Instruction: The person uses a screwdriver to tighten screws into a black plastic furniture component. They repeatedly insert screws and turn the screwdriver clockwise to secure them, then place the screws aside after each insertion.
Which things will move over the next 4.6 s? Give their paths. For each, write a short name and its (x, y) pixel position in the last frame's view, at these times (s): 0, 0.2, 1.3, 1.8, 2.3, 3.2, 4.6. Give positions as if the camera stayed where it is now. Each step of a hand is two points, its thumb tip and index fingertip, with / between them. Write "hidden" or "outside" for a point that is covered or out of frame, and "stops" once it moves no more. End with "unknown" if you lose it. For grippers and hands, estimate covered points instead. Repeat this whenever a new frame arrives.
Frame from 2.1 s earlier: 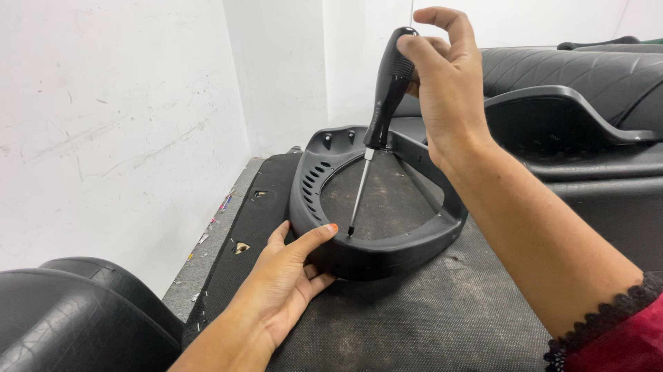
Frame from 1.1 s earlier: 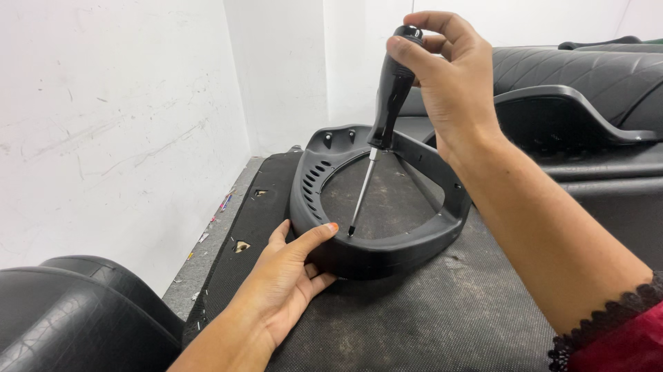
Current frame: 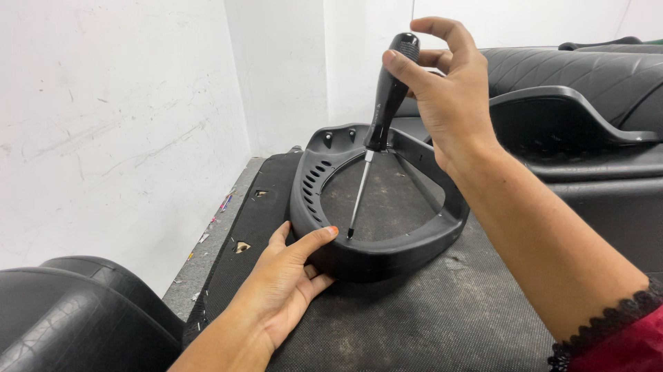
black-handled screwdriver: (380, 123) (376, 121) (374, 120) (380, 120) (377, 121) (374, 121) (447, 152)
small silver screw: (349, 240) (350, 240) (350, 239) (350, 241) (350, 240) (349, 239) (349, 204)
right hand: (390, 61)/(411, 28) (396, 58)/(392, 28) (384, 66)/(396, 16) (373, 48)/(395, 22) (379, 56)/(390, 24) (370, 68)/(393, 25) (481, 125)/(506, 111)

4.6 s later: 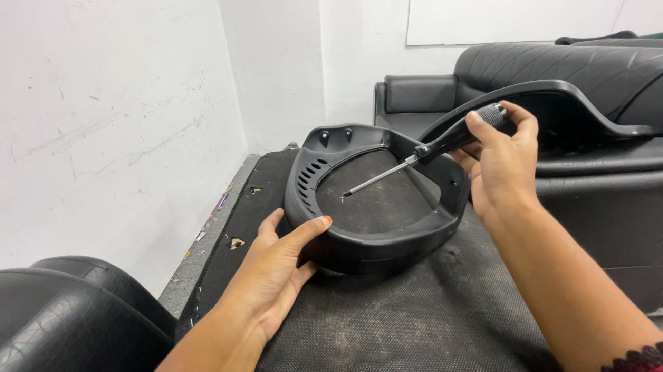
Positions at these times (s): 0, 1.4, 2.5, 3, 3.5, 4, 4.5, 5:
black-handled screwdriver: (440, 146) (410, 179) (404, 203) (197, 281) stops
small silver screw: (343, 199) (342, 195) hidden (409, 188) (435, 185) (467, 195) (476, 194) (494, 201)
left hand: (327, 215)/(283, 216) (345, 202)/(342, 201) (387, 204)/(385, 201) (411, 190)/(405, 199) (422, 195)/(415, 195) (451, 209)/(446, 207) (467, 191)/(471, 190) (461, 167)/(469, 160)
right hand: (474, 118)/(500, 103) (406, 181)/(448, 148) (386, 219)/(389, 195) (409, 195)/(409, 188) (438, 192)/(440, 185) (468, 202)/(472, 197) (479, 200)/(475, 193) (469, 195)/(463, 187)

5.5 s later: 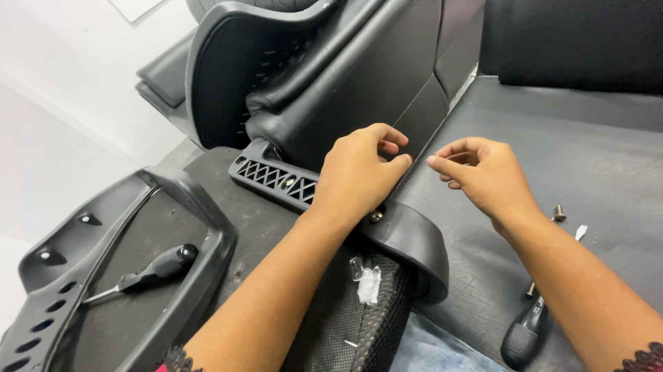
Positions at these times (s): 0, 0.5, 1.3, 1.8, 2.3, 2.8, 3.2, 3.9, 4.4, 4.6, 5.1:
black-handled screwdriver: (146, 275) (146, 275) (146, 275) (146, 275) (146, 275) (310, 164) (327, 122) (371, 111) (369, 116) (349, 117) (331, 121)
black plastic loop armrest: (119, 281) (119, 281) (119, 281) (119, 281) (119, 281) (302, 178) (313, 176) (321, 172) (324, 175) (334, 181) (345, 186)
left hand: (408, 160)/(401, 144) (396, 177)/(385, 148) (397, 170)/(386, 146) (305, 164)/(299, 149) (270, 171)/(273, 181) (368, 224)/(315, 225) (320, 262)/(311, 221) (315, 237)/(294, 222) (316, 197)/(317, 216) (326, 202)/(335, 204) (330, 213)/(342, 213)
right hand: (433, 162)/(437, 162) (501, 186)/(509, 183) (446, 153)/(455, 145) (323, 159)/(326, 147) (289, 180)/(293, 171) (334, 179)/(329, 150) (332, 136)/(338, 120) (383, 55)/(395, 71) (373, 63)/(389, 81) (357, 50)/(364, 70) (335, 54)/(346, 70)

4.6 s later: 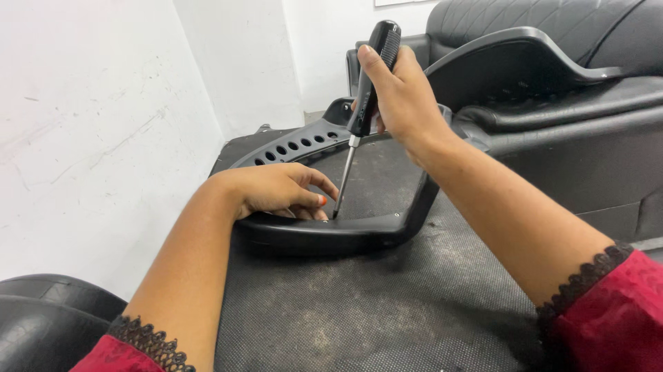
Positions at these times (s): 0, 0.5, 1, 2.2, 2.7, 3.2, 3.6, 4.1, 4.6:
black-handled screwdriver: (363, 114) (345, 117) (329, 123) (308, 114) (313, 111) (338, 120) (323, 118) (317, 118) (296, 117)
black plastic loop armrest: (337, 181) (346, 187) (343, 194) (326, 192) (328, 190) (332, 192) (332, 191) stops
left hand: (326, 202)/(334, 204) (329, 213)/(341, 213) (335, 226)/(349, 221) (324, 221)/(330, 218) (328, 220)/(331, 220) (325, 219)/(331, 218) (327, 222)/(335, 217) (327, 225)/(337, 222) (326, 226)/(336, 224)
right hand: (365, 47)/(372, 68) (343, 50)/(353, 67) (340, 72)/(371, 14) (309, 112)/outside (310, 114)/outside (328, 113)/(368, 15) (316, 72)/outside (299, 67)/outside (255, 60)/(270, 9)

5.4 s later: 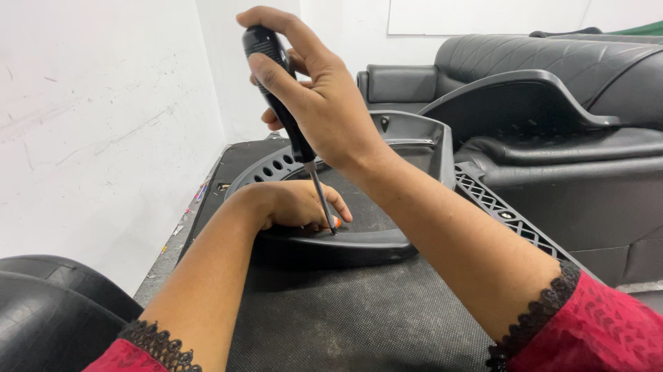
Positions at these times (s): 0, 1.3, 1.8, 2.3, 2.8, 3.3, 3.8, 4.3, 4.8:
black-handled screwdriver: (292, 128) (344, 123) (352, 122) (347, 120) (350, 122) (344, 121) (341, 122) (338, 123) (346, 124)
left hand: (339, 226)/(342, 224) (335, 222)/(342, 221) (337, 225)/(339, 227) (342, 224)/(332, 234) (342, 226)/(336, 230) stops
right hand: (255, 68)/(248, 24) (353, 37)/(346, 11) (339, 91)/(356, 23) (327, 92)/(346, 13) (328, 80)/(353, 24) (328, 66)/(344, 22) (321, 69)/(345, 18) (322, 79)/(341, 16) (324, 108)/(353, 21)

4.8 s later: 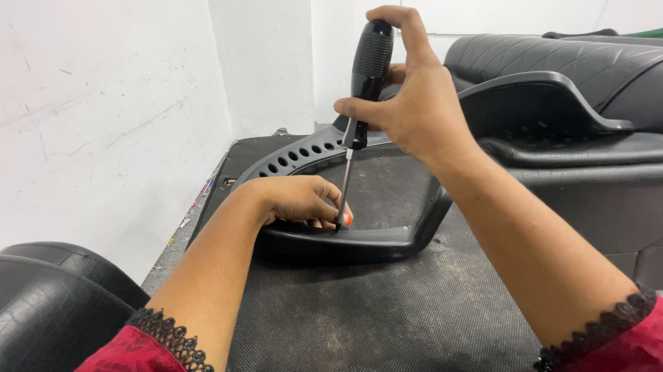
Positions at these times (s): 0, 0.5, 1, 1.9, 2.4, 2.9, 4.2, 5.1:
black-handled screwdriver: (359, 122) (362, 124) (362, 126) (359, 128) (348, 124) stops
left hand: (350, 223)/(343, 223) (348, 226)/(346, 224) (333, 229)/(346, 226) stops
right hand: (338, 105)/(370, 17) (340, 105)/(379, 18) (346, 116)/(379, 25) (361, 49)/(372, 23) (351, 42)/(349, 23) (336, 36)/(343, 21) (316, 36)/(336, 33) (328, 38)/(341, 31)

